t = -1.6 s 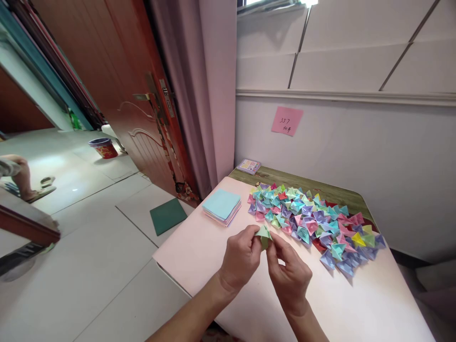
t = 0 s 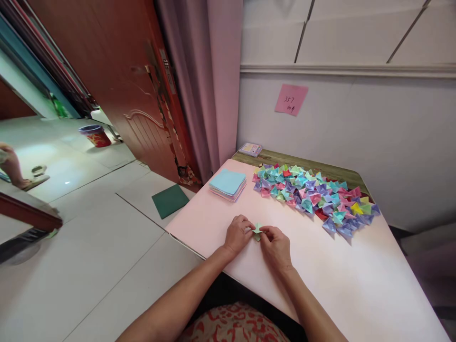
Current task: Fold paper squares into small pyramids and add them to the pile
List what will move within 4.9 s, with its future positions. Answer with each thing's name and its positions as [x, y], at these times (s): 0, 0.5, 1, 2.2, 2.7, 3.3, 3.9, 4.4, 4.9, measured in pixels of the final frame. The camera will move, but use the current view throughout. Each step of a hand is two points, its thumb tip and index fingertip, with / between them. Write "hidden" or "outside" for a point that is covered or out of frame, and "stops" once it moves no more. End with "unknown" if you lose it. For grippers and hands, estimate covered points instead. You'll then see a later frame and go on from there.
left hand: [252, 232]/[255, 231] [253, 231]/[253, 234] [251, 227]/[251, 228] [257, 235]/[258, 238] [251, 230]/[253, 229] [254, 236]/[256, 238] [256, 244]/[258, 242] [258, 234]/[258, 234] [253, 234]/[258, 235]
right hand: [263, 234]/[260, 231] [263, 232]/[260, 233] [263, 228]/[265, 232] [268, 237]/[268, 240] [265, 240]/[265, 240] [265, 243]/[263, 243] [265, 243]/[264, 243] [266, 235]/[269, 240] [266, 234]/[263, 230]

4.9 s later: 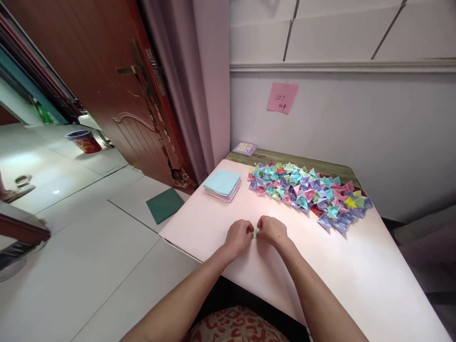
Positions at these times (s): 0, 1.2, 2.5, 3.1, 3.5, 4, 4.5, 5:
light green folded paper: [256, 232] [260, 221] [267, 223] [265, 225] [270, 239] [269, 234] [270, 230] [267, 227]
left hand: [249, 234]/[254, 234] [262, 226]/[259, 233] [267, 227]/[261, 229] [269, 229]/[267, 233] [274, 238]/[268, 243] [276, 238]/[264, 223] [271, 238]/[266, 226] [270, 234]/[269, 223]
right hand: [263, 233]/[259, 229] [265, 223]/[263, 226] [274, 225]/[270, 227] [272, 233]/[271, 230] [275, 238]/[271, 235] [274, 240]/[270, 232] [273, 243]/[272, 236] [273, 234]/[269, 226]

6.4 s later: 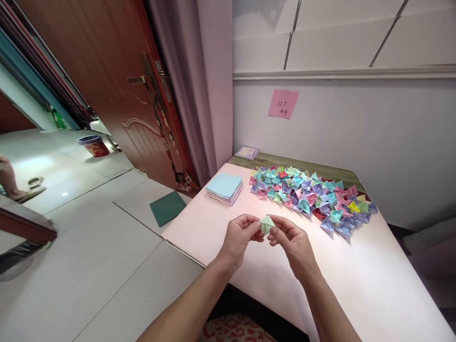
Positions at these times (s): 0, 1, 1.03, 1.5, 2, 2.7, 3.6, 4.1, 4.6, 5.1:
light green folded paper: [266, 225] [260, 232] [260, 232] [266, 233] [270, 222] [273, 218] [278, 195] [270, 191] stops
left hand: [264, 222]/[261, 225] [263, 224]/[259, 228] [263, 224]/[260, 228] [271, 228]/[268, 227] [266, 219]/[264, 216] [276, 225]/[271, 216] [271, 196]/[277, 192] [266, 191]/[272, 190] [264, 189]/[271, 187] [266, 187]/[273, 183]
right hand: [269, 229]/[267, 218] [265, 234]/[265, 219] [265, 234]/[263, 223] [272, 231]/[270, 228] [280, 221]/[280, 220] [284, 214]/[281, 216] [283, 197]/[280, 195] [273, 189]/[273, 191] [275, 191]/[271, 187] [277, 187]/[275, 185]

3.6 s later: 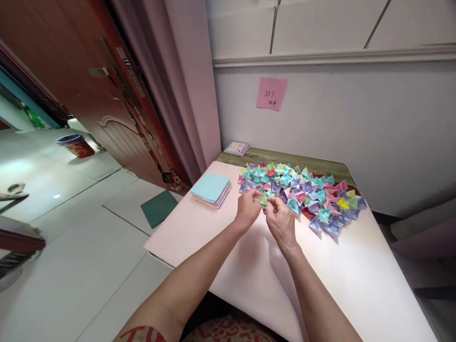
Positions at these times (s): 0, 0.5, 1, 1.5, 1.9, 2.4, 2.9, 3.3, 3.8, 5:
light green folded paper: [264, 200] [256, 197] [256, 195] [258, 193] [262, 198] [293, 170] hidden hidden hidden hidden
light blue paper square: [211, 186] [211, 186] [211, 186] [211, 186] [211, 186] [211, 186] [211, 186] [212, 187] [210, 186] [247, 226]
left hand: [257, 201]/[264, 197] [251, 197]/[258, 195] [249, 195]/[257, 192] [252, 192]/[259, 188] [256, 197]/[261, 198] [260, 197]/[258, 195] [211, 202]/[209, 199] [216, 202]/[218, 200] [213, 199]/[215, 199] [245, 242]/[247, 235]
right hand: [269, 204]/[266, 201] [258, 196]/[259, 197] [260, 197]/[257, 192] [263, 192]/[262, 189] [269, 204]/[265, 203] [291, 177]/[293, 175] [276, 217]/[273, 220] [267, 224]/[267, 226] [265, 226]/[265, 226] [257, 227]/[262, 219]

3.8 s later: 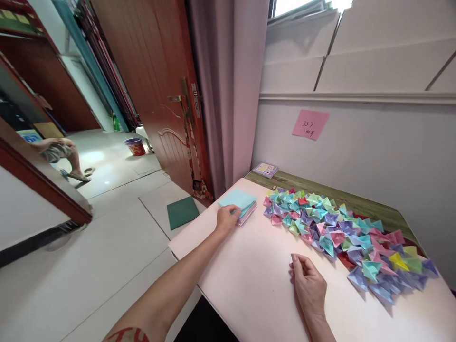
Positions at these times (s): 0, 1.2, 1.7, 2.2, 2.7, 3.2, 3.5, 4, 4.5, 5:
light blue paper square: [238, 199] [270, 252] [276, 250] [281, 228] [297, 231] [299, 239] [304, 241] [295, 233] [277, 251] [285, 243]
left hand: [240, 213]/[242, 213] [269, 269]/[271, 262] [265, 265]/[265, 257] [286, 234]/[283, 237] [302, 240]/[301, 243] [305, 250]/[298, 247] [303, 248]/[295, 252] [287, 239]/[286, 240] [269, 239]/[271, 244] [285, 244]/[278, 235]
right hand: [294, 257]/[293, 258] [282, 256]/[289, 248] [283, 252]/[289, 257] [309, 248]/[309, 231] [310, 252]/[311, 251] [307, 249]/[307, 238] [305, 248]/[303, 245] [300, 249]/[310, 230] [290, 263]/[291, 256] [292, 260]/[295, 254]

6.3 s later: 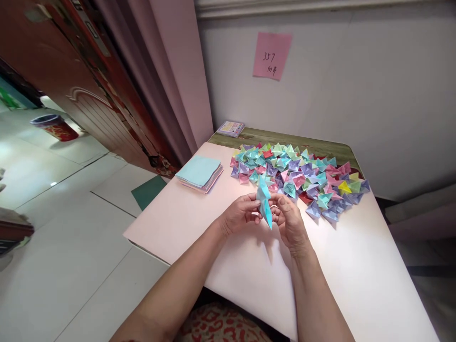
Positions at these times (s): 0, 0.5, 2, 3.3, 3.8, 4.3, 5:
light blue paper square: [264, 201] [267, 205] [263, 219] [269, 191] [268, 199] [254, 193] [258, 198]
left hand: [264, 203]/[268, 201] [268, 208]/[273, 207] [257, 230]/[260, 226] [274, 203]/[270, 198] [271, 202]/[266, 201] [258, 189]/[252, 188] [257, 203]/[255, 192]
right hand: [279, 198]/[270, 199] [271, 205]/[266, 202] [257, 221]/[257, 205] [272, 197]/[271, 201] [276, 196]/[276, 196] [268, 205]/[272, 185] [270, 203]/[268, 195]

